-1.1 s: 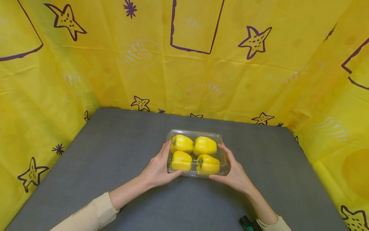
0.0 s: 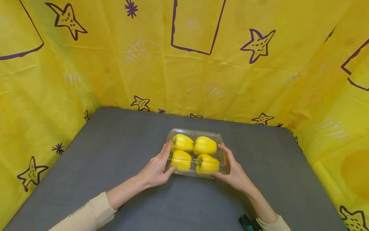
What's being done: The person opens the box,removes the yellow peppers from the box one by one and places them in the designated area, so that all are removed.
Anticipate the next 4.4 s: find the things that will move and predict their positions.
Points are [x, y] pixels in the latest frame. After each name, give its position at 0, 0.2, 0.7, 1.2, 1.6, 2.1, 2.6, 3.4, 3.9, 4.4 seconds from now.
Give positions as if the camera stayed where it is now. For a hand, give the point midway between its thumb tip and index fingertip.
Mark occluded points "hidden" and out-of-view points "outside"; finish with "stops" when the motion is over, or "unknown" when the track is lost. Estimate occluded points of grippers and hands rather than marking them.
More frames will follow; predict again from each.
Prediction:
clear plastic clamshell box: [196, 154] [196, 154] [196, 153] [195, 153] [195, 153] [195, 153] [196, 152] [197, 148] stops
right hand: [214, 161] [214, 161] [214, 160] [215, 160] [215, 159] [215, 156] [219, 146] [222, 124] [221, 121] [219, 125]

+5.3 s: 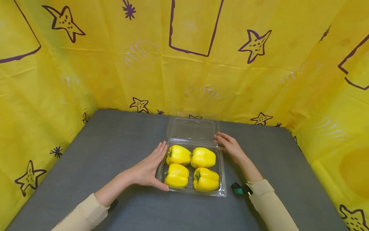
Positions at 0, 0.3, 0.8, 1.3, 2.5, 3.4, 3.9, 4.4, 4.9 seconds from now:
right hand: [216, 136] [215, 137] [220, 138] [211, 155] [203, 179] [204, 178] [206, 177] [205, 181] [204, 180]

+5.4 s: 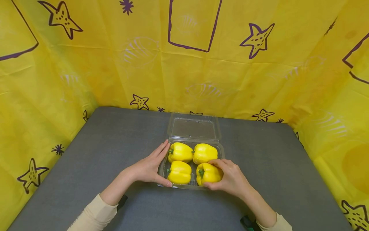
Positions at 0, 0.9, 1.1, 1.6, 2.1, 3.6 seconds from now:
yellow bell pepper: [209, 175] [210, 173] [211, 171] [213, 165] [217, 159] [234, 141]
right hand: [205, 176] [209, 171] [211, 170] [217, 162] [222, 156] [238, 137]

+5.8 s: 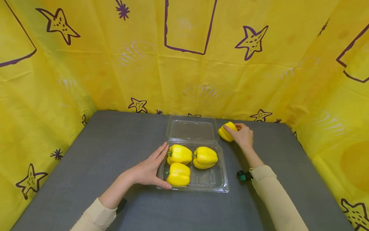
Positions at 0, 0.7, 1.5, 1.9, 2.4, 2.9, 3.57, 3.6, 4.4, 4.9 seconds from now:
right hand: [229, 126] [226, 127] [226, 128] [227, 129] [230, 129] [224, 136] [209, 154] [208, 154] [204, 159] [204, 160]

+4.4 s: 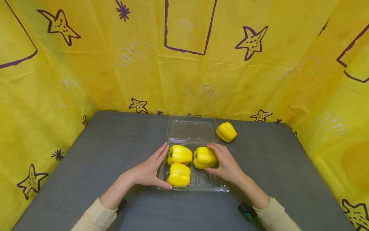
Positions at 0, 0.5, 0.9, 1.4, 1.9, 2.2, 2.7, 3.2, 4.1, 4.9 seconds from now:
yellow bell pepper: [205, 158] [205, 158] [205, 158] [205, 159] [205, 159] [205, 159] [206, 157] [208, 154] [218, 148] [228, 145]
right hand: [204, 159] [204, 160] [204, 160] [204, 161] [203, 161] [203, 160] [204, 158] [209, 155] [220, 148] [232, 143]

